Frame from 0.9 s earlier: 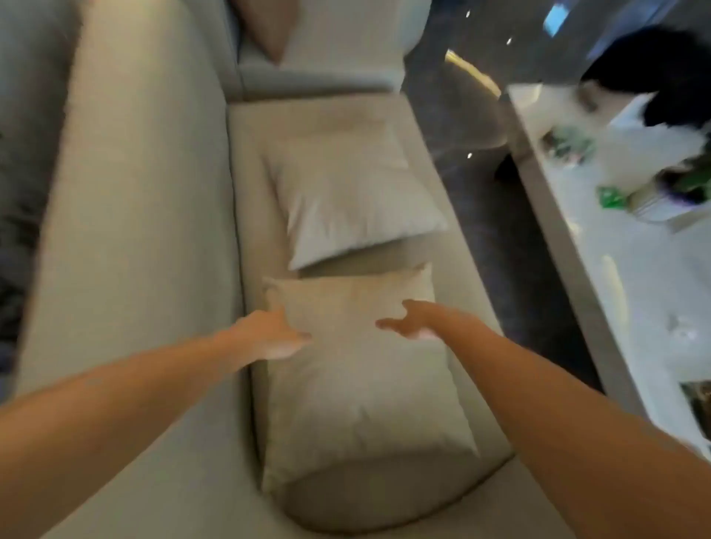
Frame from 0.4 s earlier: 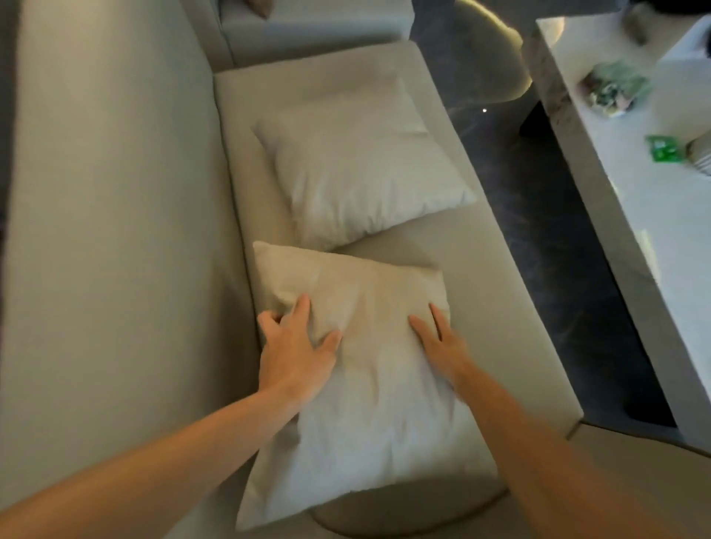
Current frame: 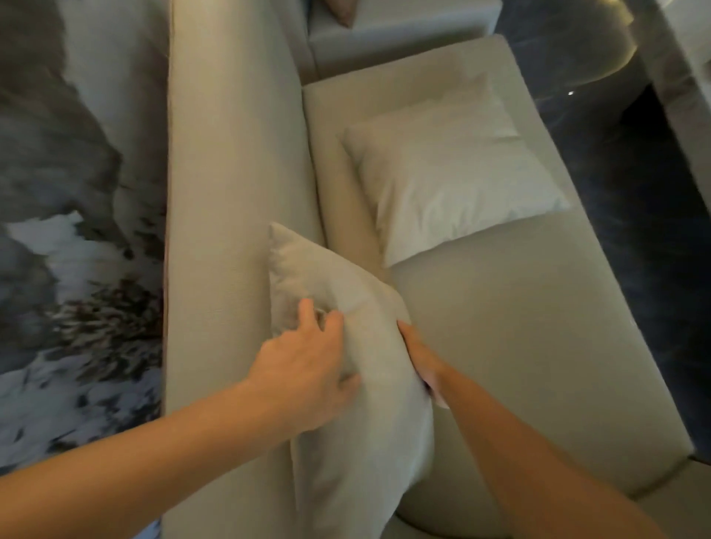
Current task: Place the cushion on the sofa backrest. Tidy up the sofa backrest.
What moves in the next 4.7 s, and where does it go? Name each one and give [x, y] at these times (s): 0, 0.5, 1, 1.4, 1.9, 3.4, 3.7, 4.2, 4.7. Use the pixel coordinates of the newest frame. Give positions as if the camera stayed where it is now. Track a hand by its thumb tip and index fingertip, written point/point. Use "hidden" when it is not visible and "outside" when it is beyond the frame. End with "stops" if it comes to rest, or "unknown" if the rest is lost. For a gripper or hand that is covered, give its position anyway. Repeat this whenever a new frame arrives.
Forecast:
light beige square cushion: [353, 383] [310, 453] stops
light beige square cushion: [450, 172] [438, 178] [410, 141] [311, 136] [308, 149] stops
left hand: [361, 368]/[337, 322] [408, 194]/[370, 193] [400, 129]/[384, 126] [276, 173]/[272, 137] [245, 426]/[217, 385] outside outside outside/[206, 518] outside/[189, 506]
right hand: [396, 321]/[395, 333] [466, 180]/[496, 156] [457, 157]/[480, 156] [325, 166]/[341, 156] [435, 488]/[429, 468] outside outside outside/[287, 529] outside

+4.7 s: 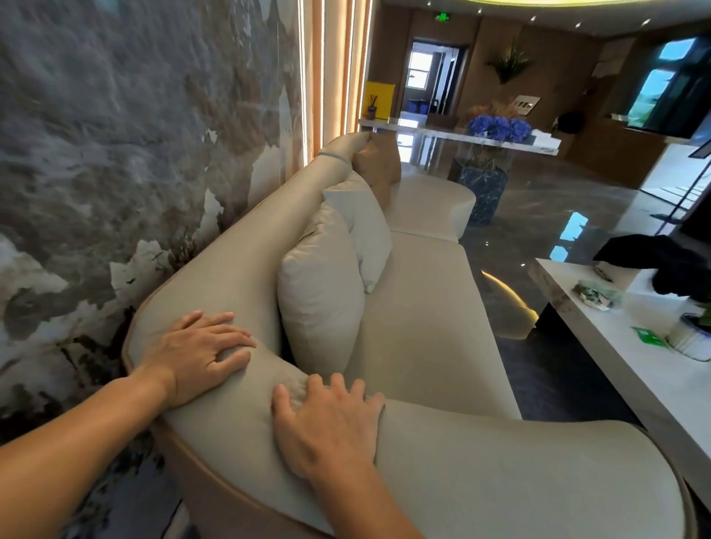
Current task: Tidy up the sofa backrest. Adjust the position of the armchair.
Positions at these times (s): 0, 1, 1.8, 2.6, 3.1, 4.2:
left hand: [247, 351]/[263, 343] outside unknown
right hand: [283, 381]/[309, 387] outside unknown

